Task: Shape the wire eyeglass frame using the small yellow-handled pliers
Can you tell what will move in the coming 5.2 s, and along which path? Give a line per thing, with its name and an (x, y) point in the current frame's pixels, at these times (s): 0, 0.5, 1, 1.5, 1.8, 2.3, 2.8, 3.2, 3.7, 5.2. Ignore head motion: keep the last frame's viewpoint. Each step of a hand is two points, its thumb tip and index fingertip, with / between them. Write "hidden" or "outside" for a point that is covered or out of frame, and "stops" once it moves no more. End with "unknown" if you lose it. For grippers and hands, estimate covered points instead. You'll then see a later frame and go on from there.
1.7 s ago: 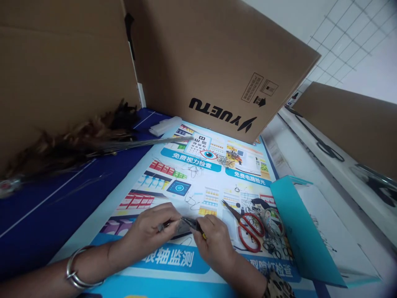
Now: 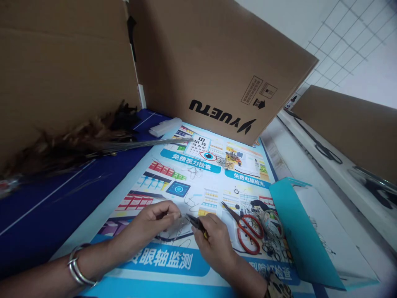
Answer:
small yellow-handled pliers: (199, 225) (198, 226) (197, 229) (198, 227) (205, 218) (209, 214) (215, 208) stops
thin wire eyeglass frame: (184, 219) (185, 221) (184, 223) (183, 220) (187, 218) (190, 221) (192, 221) (192, 219) stops
left hand: (180, 212)/(173, 222) (184, 219)/(185, 225) (179, 221)/(178, 229) (181, 215)/(178, 222) (183, 212)/(179, 221) (182, 210)/(187, 222) unknown
right hand: (196, 227)/(195, 230) (195, 229)/(195, 230) (192, 232)/(193, 234) (192, 232)/(195, 233) (195, 223)/(193, 222) (199, 217)/(199, 222) (207, 211)/(207, 216) (208, 209)/(207, 215) stops

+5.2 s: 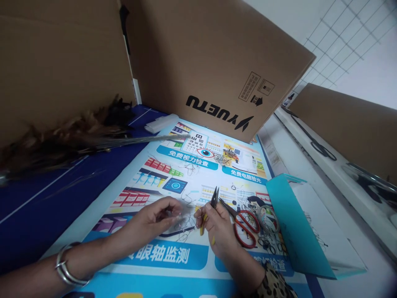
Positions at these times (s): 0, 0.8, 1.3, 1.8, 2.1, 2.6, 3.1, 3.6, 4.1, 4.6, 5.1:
small yellow-handled pliers: (213, 204) (216, 202) (215, 203) (215, 203) (214, 204) (214, 203) (215, 203) (213, 206) (207, 207) (198, 210) (201, 210)
left hand: (178, 217)/(180, 212) (182, 230)/(189, 213) (184, 228)/(186, 224) (186, 222)/(184, 226) (184, 226)/(182, 225) (183, 228)/(181, 229) (182, 228)/(179, 227) (182, 208)/(185, 217) (182, 214)/(186, 219) stops
right hand: (208, 204)/(204, 210) (210, 202)/(207, 206) (209, 203)/(207, 208) (208, 204)/(206, 210) (207, 205)/(206, 209) (207, 205)/(205, 211) (207, 205)/(206, 211) (205, 207)/(202, 214) (197, 210)/(197, 213) (190, 215)/(189, 220) (192, 215)/(192, 218)

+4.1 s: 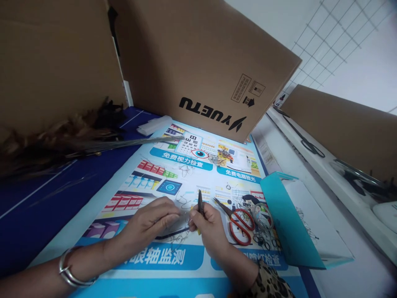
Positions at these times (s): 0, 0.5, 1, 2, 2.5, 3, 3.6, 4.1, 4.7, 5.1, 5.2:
small yellow-handled pliers: (201, 207) (192, 210) (196, 210) (192, 223) (190, 225) (189, 226) (192, 222) stops
thin wire eyeglass frame: (184, 218) (181, 220) (182, 219) (175, 215) (177, 218) (178, 219) (176, 213) stops
left hand: (176, 214)/(180, 220) (176, 214)/(180, 220) (176, 214)/(179, 221) (171, 208)/(174, 215) (173, 215)/(176, 219) (173, 217)/(175, 223) (174, 201)/(177, 212) (171, 201)/(177, 209) (171, 202)/(175, 208) stops
right hand: (192, 210)/(192, 213) (184, 215)/(184, 221) (186, 215)/(187, 219) (190, 228)/(191, 224) (188, 230)/(191, 227) (187, 231)/(192, 231) (187, 228)/(198, 237) (188, 227)/(202, 233) stops

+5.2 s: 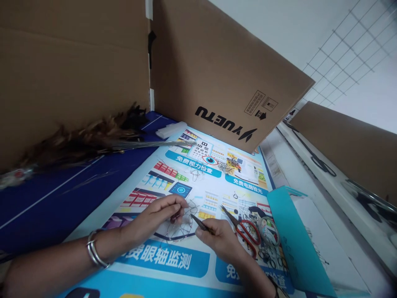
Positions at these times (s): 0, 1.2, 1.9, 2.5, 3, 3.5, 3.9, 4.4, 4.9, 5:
small yellow-handled pliers: (202, 226) (203, 225) (203, 229) (202, 229) (200, 227) (205, 223) (210, 220) (209, 219) (205, 208) (203, 208)
thin wire eyeglass frame: (187, 215) (190, 215) (191, 215) (190, 215) (190, 214) (190, 215) (186, 213) (179, 210) (177, 202) (176, 202)
left hand: (184, 204)/(187, 209) (189, 213)/(187, 215) (191, 215)/(185, 216) (190, 215)/(185, 218) (190, 215)/(185, 217) (188, 211)/(183, 215) (182, 204)/(184, 200) (177, 200)/(176, 206) (175, 191)/(174, 189) (175, 191)/(175, 187)
right hand: (197, 231)/(208, 239) (197, 231)/(208, 239) (196, 234)/(206, 243) (196, 234)/(199, 235) (198, 231)/(200, 232) (200, 226)/(203, 231) (204, 222)/(207, 227) (204, 222)/(207, 228) (206, 213)/(210, 213) (204, 212)/(208, 212)

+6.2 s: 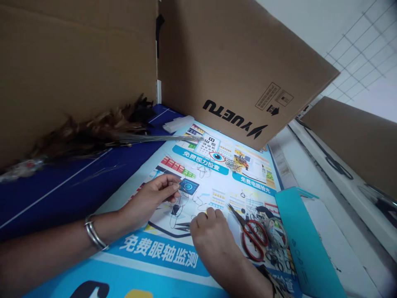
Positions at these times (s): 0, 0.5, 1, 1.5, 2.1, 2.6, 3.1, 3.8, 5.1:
small yellow-handled pliers: (189, 227) (193, 230) (198, 220) (197, 220) (196, 222) (197, 223) (197, 226) (197, 229) (208, 215)
left hand: (181, 184)/(182, 182) (179, 184)/(178, 180) (175, 182)/(175, 178) (177, 181)/(177, 179) (177, 183)/(178, 180) (178, 185)/(178, 181) (179, 185)/(179, 180) (180, 184)/(179, 179) (179, 192)/(182, 186)
right hand: (198, 230)/(198, 229) (202, 232)/(203, 234) (198, 226)/(202, 224) (198, 226)/(202, 224) (198, 228)/(203, 227) (198, 228)/(204, 227) (198, 231)/(204, 232) (196, 235)/(205, 236) (204, 221)/(216, 228)

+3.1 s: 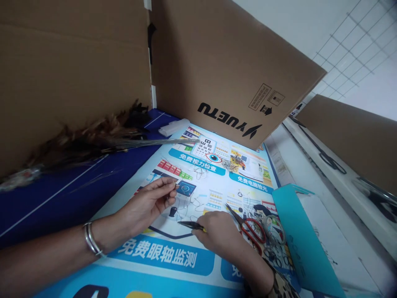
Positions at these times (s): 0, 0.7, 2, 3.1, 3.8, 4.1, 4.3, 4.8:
small yellow-handled pliers: (195, 226) (195, 229) (204, 215) (211, 204) (210, 206) (202, 216) (200, 211) (199, 210)
thin wire eyeglass frame: (178, 195) (178, 196) (182, 201) (188, 204) (186, 208) (185, 209) (184, 211) (185, 215)
left hand: (175, 187)/(175, 182) (176, 186)/(174, 181) (175, 194)/(178, 188) (180, 197)/(182, 198) (183, 198)/(182, 202) (182, 201)/(181, 205) (181, 205)/(181, 209) (181, 210)/(181, 215)
right hand: (195, 231)/(202, 231) (194, 235)/(203, 235) (201, 220)/(212, 227) (212, 209)/(214, 212) (219, 206)/(223, 207) (213, 222)/(221, 214) (209, 217)/(218, 209) (205, 223)/(216, 208)

